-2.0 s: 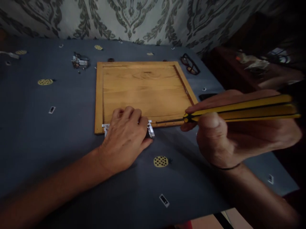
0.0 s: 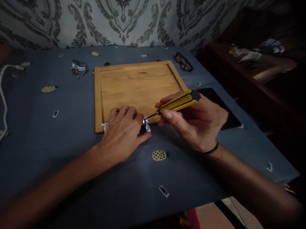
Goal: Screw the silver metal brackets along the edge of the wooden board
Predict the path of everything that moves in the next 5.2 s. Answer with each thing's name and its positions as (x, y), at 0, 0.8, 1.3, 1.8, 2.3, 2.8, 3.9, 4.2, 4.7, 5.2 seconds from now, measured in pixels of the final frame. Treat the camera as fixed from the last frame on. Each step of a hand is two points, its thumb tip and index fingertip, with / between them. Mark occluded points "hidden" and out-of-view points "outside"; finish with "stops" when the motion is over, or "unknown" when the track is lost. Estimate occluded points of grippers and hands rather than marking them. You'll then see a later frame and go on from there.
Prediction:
yellow and black screwdriver: (171, 106) (169, 105) (174, 106) (176, 104) (172, 108) (174, 109) (171, 109) (170, 109) (189, 103) (181, 103)
right hand: (158, 111)/(159, 105) (158, 112)/(156, 108) (158, 108)/(169, 108) (163, 106)/(164, 106) (159, 113)/(160, 111) (164, 115)/(163, 114) (150, 117)/(167, 113) (147, 116)/(170, 115) (168, 102)/(180, 110) (166, 100)/(173, 111)

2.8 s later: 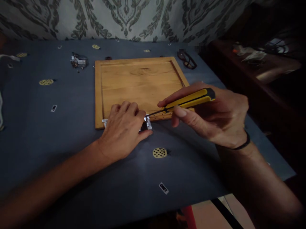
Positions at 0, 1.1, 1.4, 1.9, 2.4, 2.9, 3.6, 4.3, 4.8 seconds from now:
yellow and black screwdriver: (180, 104) (176, 104) (175, 104) (197, 98) (187, 99) (181, 101) (179, 99) (199, 89) (189, 94)
left hand: (149, 129)/(142, 118) (149, 129)/(143, 117) (149, 129)/(143, 117) (148, 129)/(142, 119) (149, 129)/(142, 118) (148, 130)/(141, 118) (148, 129)/(142, 118) (149, 130)/(142, 119) (124, 95)/(123, 95)
right hand: (169, 111)/(168, 109) (154, 112)/(171, 109) (151, 111)/(175, 112) (174, 96)/(187, 106) (172, 95)/(178, 108) (160, 103)/(176, 108) (161, 108)/(170, 107) (190, 85)/(191, 91) (176, 94)/(181, 97)

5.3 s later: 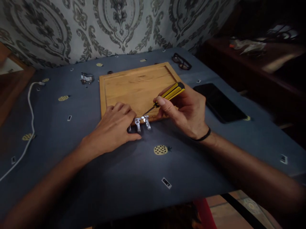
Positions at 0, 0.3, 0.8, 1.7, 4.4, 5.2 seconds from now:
yellow and black screwdriver: (164, 100) (162, 100) (161, 102) (165, 93) (164, 87) (165, 87)
left hand: (140, 135)/(134, 122) (141, 133)/(135, 123) (142, 133)/(135, 123) (90, 85)/(92, 88) (84, 82)/(81, 79) (85, 80)/(82, 77)
right hand: (151, 104)/(161, 103) (150, 106)/(160, 103) (151, 104)/(158, 106) (159, 90)/(162, 94) (159, 88)/(158, 89) (160, 86)/(160, 87)

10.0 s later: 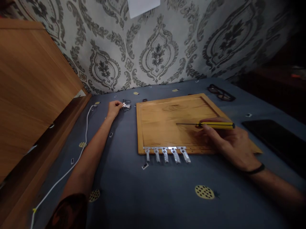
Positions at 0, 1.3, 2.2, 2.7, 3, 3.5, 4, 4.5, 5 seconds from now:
silver metal bracket: (126, 106) hidden (124, 115) (124, 116) (124, 114) (124, 114) (124, 114) (123, 114) (122, 115)

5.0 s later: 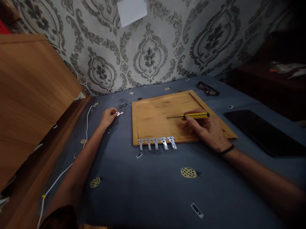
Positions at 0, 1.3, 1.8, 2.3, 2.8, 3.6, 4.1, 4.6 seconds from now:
yellow and black screwdriver: (188, 116) (188, 116) (188, 116) (188, 117) (188, 117) (194, 115) (194, 126) (174, 126)
silver metal bracket: (123, 106) (122, 105) (119, 107) (119, 107) (113, 105) (135, 115) (163, 131) (149, 133)
left hand: (119, 113)/(118, 110) (120, 105)/(118, 102) (116, 107)/(114, 105) (116, 106)/(112, 104) (111, 104)/(112, 104) (132, 114)/(129, 115) (158, 127)/(155, 130) (146, 131)/(144, 132)
right hand: (184, 117)/(184, 116) (184, 117)/(184, 116) (183, 117)/(184, 116) (183, 117)/(184, 116) (183, 117)/(183, 116) (190, 113)/(186, 115) (175, 132)/(176, 129) (155, 136)/(158, 133)

